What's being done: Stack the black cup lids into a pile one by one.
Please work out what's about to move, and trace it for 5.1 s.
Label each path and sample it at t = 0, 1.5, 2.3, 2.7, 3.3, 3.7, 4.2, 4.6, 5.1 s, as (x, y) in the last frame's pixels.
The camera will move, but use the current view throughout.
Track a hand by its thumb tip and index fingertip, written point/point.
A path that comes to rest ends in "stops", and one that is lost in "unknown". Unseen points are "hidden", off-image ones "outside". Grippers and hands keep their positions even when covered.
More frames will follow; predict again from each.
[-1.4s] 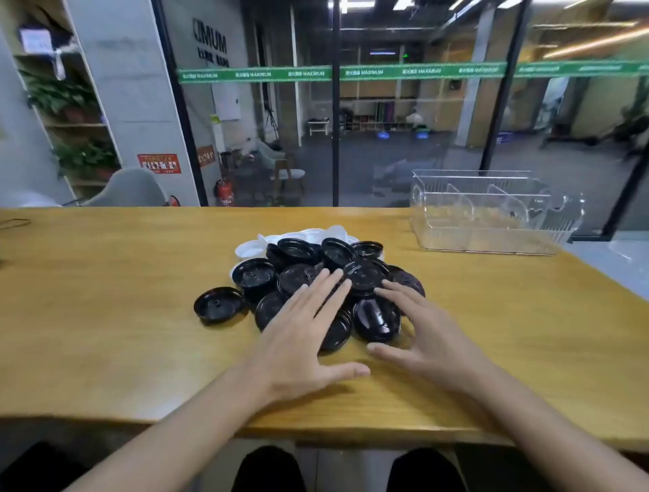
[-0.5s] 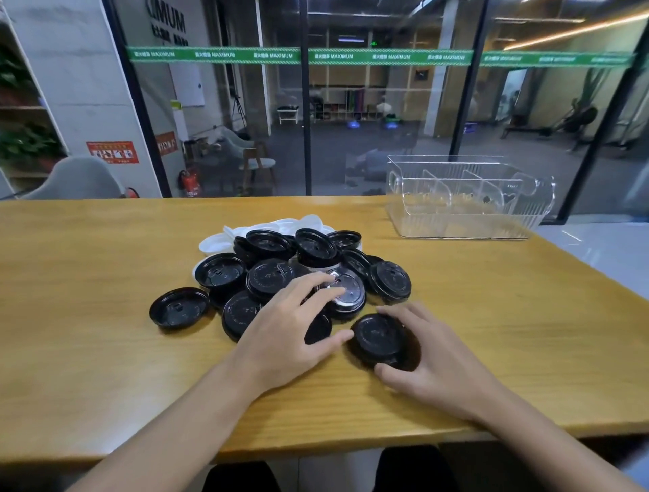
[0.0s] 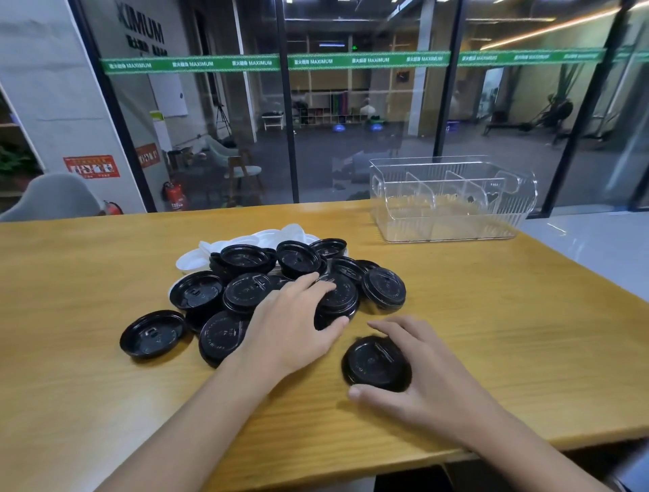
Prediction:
black cup lid: (336, 294) (361, 340) (361, 352) (360, 354) (358, 356) (359, 357) (360, 358) (361, 357) (363, 353)
left hand: (348, 308)/(337, 267) (376, 368)/(364, 311) (374, 379)/(365, 327) (375, 382)/(364, 329) (374, 381)/(364, 331) (372, 383)/(364, 333) (377, 382)/(372, 333) (362, 378)/(363, 330) (339, 323)/(344, 306)
right hand: (352, 395)/(364, 317) (365, 381)/(369, 302) (370, 380)/(362, 320) (378, 371)/(370, 322) (387, 349)/(374, 332) (385, 346)/(376, 332) (388, 348)/(377, 340) (376, 374)/(368, 331) (365, 388)/(361, 324)

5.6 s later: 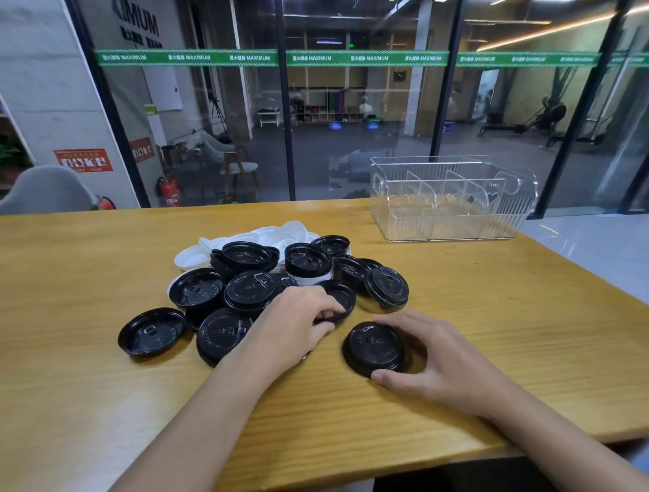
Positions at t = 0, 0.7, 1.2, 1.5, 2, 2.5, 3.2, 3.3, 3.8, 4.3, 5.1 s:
black cup lid: (333, 301) (364, 320) (371, 337) (368, 339) (370, 340) (372, 344) (379, 342) (379, 342) (379, 342) (379, 342) hidden
black cup lid: hidden hidden (335, 295) (335, 295) (335, 295) (335, 295) (340, 304) (340, 305) (338, 292) (364, 312) (374, 338)
left hand: (333, 323)/(345, 307) (347, 305)/(351, 279) (390, 357)/(370, 315) (358, 353)/(375, 291) (373, 351)/(374, 297) (378, 359)/(378, 300) (343, 311)/(354, 286) (344, 316)/(355, 290) (335, 309)/(348, 273) (372, 325)/(357, 277) (383, 351)/(373, 307)
right hand: (373, 376)/(371, 321) (374, 371)/(377, 285) (373, 375)/(369, 308) (374, 376)/(370, 309) (375, 380)/(371, 309) (379, 364)/(373, 312) (387, 366)/(378, 317) (381, 369)/(378, 317) (378, 368)/(381, 303) (375, 364)/(382, 285) (375, 382)/(372, 301)

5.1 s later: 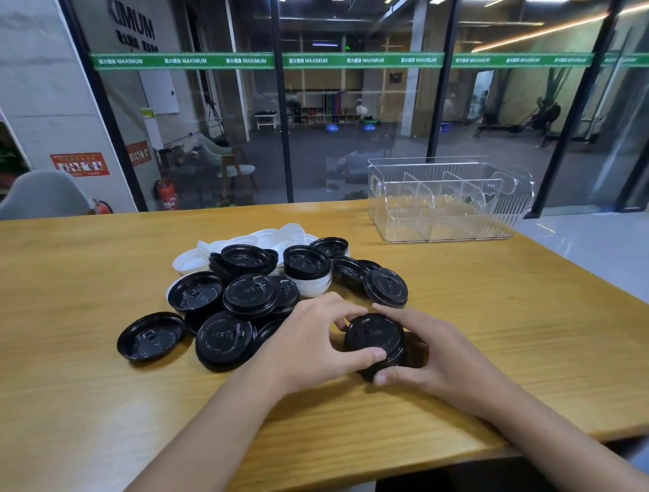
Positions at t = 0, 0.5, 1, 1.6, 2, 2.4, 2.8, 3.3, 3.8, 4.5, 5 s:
black cup lid: (374, 340) (375, 343) (374, 344) (344, 343) (344, 343) (344, 343) (344, 343) hidden hidden hidden hidden
black cup lid: (271, 334) (271, 334) (271, 334) (293, 353) (286, 339) (294, 323) (303, 314) (328, 317) (327, 318) (331, 321) (339, 321)
left hand: (383, 353)/(372, 309) (389, 359)/(378, 320) (388, 362)/(375, 316) (329, 376)/(319, 335) (300, 359)/(298, 357) (287, 344)/(286, 333) (291, 326)/(291, 278) (319, 310)/(330, 296) (347, 332)/(342, 295) (351, 334)/(336, 290) (334, 343)/(343, 287)
right hand: (375, 383)/(372, 303) (374, 386)/(370, 312) (378, 374)/(375, 305) (361, 380)/(353, 312) (333, 372)/(325, 315) (336, 371)/(328, 303) (333, 370)/(328, 291) (335, 360)/(329, 294) (337, 355)/(330, 292) (339, 358)/(334, 302) (340, 364)/(332, 299)

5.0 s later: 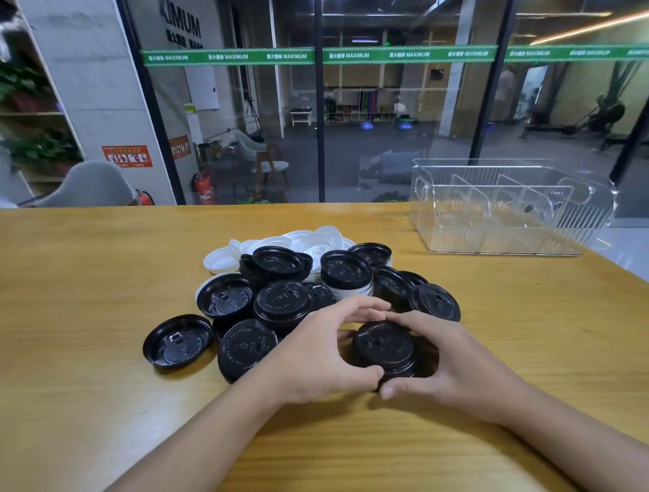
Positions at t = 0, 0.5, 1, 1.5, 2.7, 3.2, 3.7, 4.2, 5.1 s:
black cup lid: (383, 346) (384, 349) (383, 351) (340, 353) (340, 353) hidden hidden hidden hidden
black cup lid: (283, 301) (283, 301) (283, 301) (283, 302) (317, 312) (340, 340) (349, 352) stops
left hand: (375, 369)/(388, 305) (388, 367)/(386, 308) (387, 372)/(389, 312) (309, 310)/(292, 284) (327, 335)/(318, 285) (329, 370)/(357, 309) (362, 364)/(370, 321) (357, 366)/(355, 338) (358, 365)/(358, 326)
right hand: (383, 398)/(374, 318) (380, 403)/(373, 316) (386, 385)/(378, 310) (340, 387)/(333, 322) (350, 379)/(337, 317) (350, 392)/(337, 333) (350, 390)/(339, 324) (351, 399)/(342, 306) (355, 389)/(346, 305)

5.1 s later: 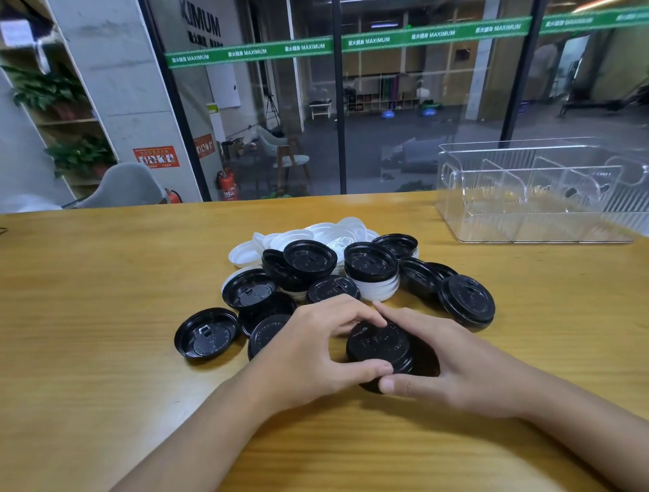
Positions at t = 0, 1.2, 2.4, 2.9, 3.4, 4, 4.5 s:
black cup lid: (334, 291) (334, 296) (370, 338) (376, 334) (379, 334) (380, 341) (381, 342)
left hand: (385, 360)/(384, 319) (355, 307)/(329, 282) (362, 357)/(382, 300) (372, 352)/(379, 297) (380, 355)/(374, 297) (368, 362)/(380, 297) (383, 367)/(383, 304)

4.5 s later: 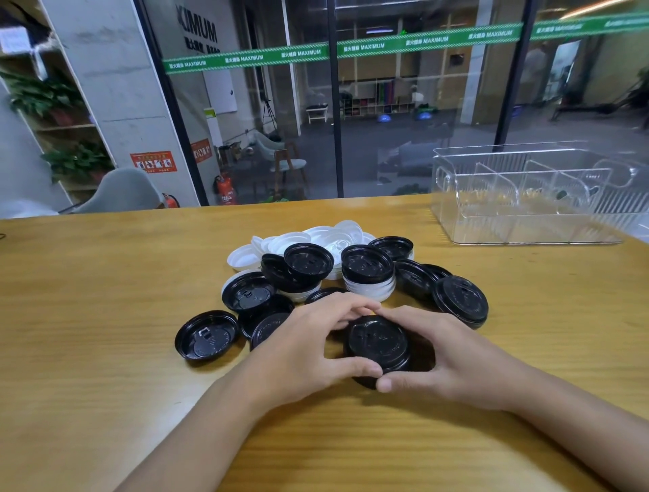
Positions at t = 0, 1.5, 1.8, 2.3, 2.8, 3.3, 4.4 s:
black cup lid: (326, 298) (365, 315) (375, 329) (374, 325) (371, 320) (379, 312) (379, 326)
left hand: (380, 365)/(379, 305) (345, 307)/(352, 281) (362, 327)/(359, 311) (366, 350)/(375, 285) (391, 355)/(370, 298) (398, 342)/(372, 299) (396, 349)/(367, 308)
right hand: (377, 382)/(360, 309) (382, 368)/(378, 272) (378, 368)/(365, 292) (377, 367)/(367, 293) (373, 363)/(367, 297) (375, 364)/(373, 284) (381, 371)/(373, 293)

